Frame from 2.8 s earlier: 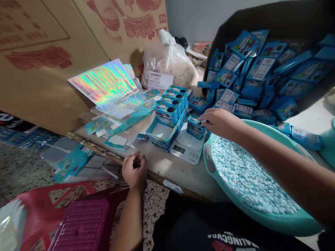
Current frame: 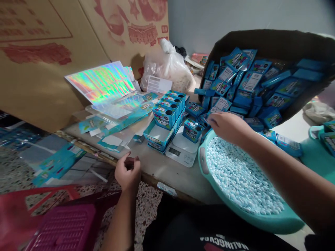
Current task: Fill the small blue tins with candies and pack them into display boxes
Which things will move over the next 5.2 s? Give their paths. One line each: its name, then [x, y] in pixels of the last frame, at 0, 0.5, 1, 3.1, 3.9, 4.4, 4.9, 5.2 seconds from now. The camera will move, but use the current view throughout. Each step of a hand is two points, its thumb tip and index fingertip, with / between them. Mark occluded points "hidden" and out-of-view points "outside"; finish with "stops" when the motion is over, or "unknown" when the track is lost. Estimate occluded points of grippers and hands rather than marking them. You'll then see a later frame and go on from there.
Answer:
small blue candy tin: [192, 130] [192, 130] [192, 130] [192, 130] [192, 130] [192, 130] [192, 130] [197, 135]
left hand: [137, 157]/[130, 152] [136, 157]/[132, 153] [136, 157]/[135, 155] [207, 173]/[214, 167] unknown

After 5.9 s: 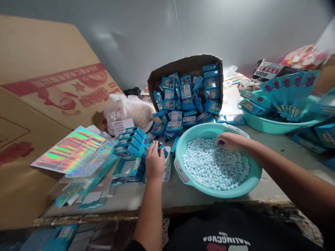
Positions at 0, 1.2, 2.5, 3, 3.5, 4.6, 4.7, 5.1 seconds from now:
small blue candy tin: [163, 151] [154, 149] [135, 158] [127, 162] [137, 163] stops
left hand: [162, 147]/[158, 140] [190, 185]/[189, 180] [150, 158]/[135, 153] [136, 160]/[126, 152] [170, 132]/[171, 119] [197, 142]/[197, 127] [196, 142]/[197, 127] [192, 139]/[195, 125]
right hand: [220, 148]/[220, 148] [216, 155]/[210, 146] [211, 149]/[207, 146] [211, 150]/[206, 147] [207, 150]/[206, 148] [198, 144]/[197, 149] [196, 149]/[196, 154] [194, 155]/[192, 165]

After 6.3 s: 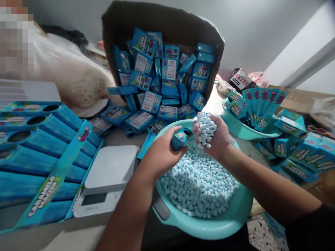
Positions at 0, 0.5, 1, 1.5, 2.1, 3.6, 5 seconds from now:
small blue candy tin: [181, 139] [185, 146] [185, 146] [185, 145] [186, 144] [182, 140] [172, 131]
handful of pale blue candies: [205, 130] [211, 118] [208, 122] [207, 126] [208, 123] hidden hidden
left hand: [187, 146]/[182, 127] [189, 155]/[191, 138] [192, 155]/[190, 142] [190, 154]/[191, 140] [191, 153]/[190, 140] [188, 147]/[186, 132] [182, 138]/[175, 125]
right hand: [208, 114]/[201, 114] [215, 106]/[212, 106] [215, 104]/[209, 111] [213, 106]/[212, 114] [213, 104]/[211, 111] [187, 123]/[186, 126] [185, 137]/[187, 140]

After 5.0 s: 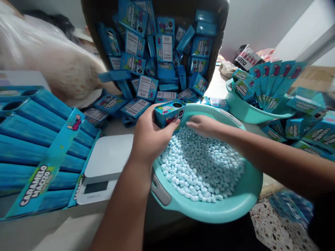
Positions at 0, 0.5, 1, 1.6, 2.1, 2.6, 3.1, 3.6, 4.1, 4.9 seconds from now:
small blue candy tin: [169, 114] [172, 113] [174, 114] [173, 116] [170, 114] [182, 126] [187, 131] [185, 130] [184, 130] [179, 126]
handful of pale blue candies: hidden hidden hidden [177, 161] [183, 144] [218, 104] [215, 106] [212, 108] [209, 103] hidden
left hand: [180, 121]/[172, 107] [178, 119]/[172, 107] [177, 120]/[173, 111] [179, 122]/[174, 111] [178, 119]/[172, 110] [186, 133]/[186, 119] [191, 140]/[194, 125] [190, 139]/[192, 123] [190, 139]/[192, 123] [185, 133]/[185, 117]
right hand: [185, 122]/[187, 126] [181, 147]/[183, 132] [173, 150]/[175, 157] [171, 143]/[162, 158] [174, 128]/[167, 135] [220, 85]/[217, 93] [220, 84]/[211, 100] [225, 76]/[197, 95] [236, 71]/[195, 88] [189, 119]/[191, 121]

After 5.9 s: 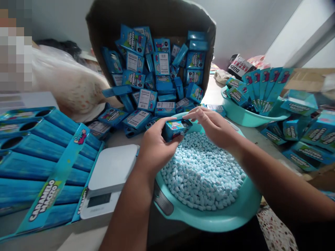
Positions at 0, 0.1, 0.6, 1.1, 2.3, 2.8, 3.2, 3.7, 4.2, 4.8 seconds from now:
small blue candy tin: [176, 130] [175, 129] [89, 133] [118, 159] [106, 160] stops
small blue candy tin: [145, 144] [145, 144] [145, 144] [145, 144] hidden [140, 129] [170, 109] [176, 115] [173, 116] [170, 126]
handful of pale blue candies: hidden hidden hidden hidden hidden hidden hidden hidden [177, 156] [196, 126]
left hand: [183, 136]/[179, 121] [181, 134]/[175, 118] [105, 133]/[48, 88] [113, 158]/[130, 131] [148, 151]/[154, 140] [141, 138]/[136, 114] [164, 119]/[162, 115] [180, 124]/[166, 117] [184, 129]/[175, 120] [188, 138]/[176, 124]
right hand: [197, 110]/[183, 123] [202, 102]/[185, 116] [174, 144]/[177, 144] [173, 168]/[169, 147] [179, 167]/[167, 155] [192, 126]/[185, 130] [187, 142]/[180, 145] [175, 156]/[172, 170] [176, 135]/[162, 150] [197, 111]/[191, 112]

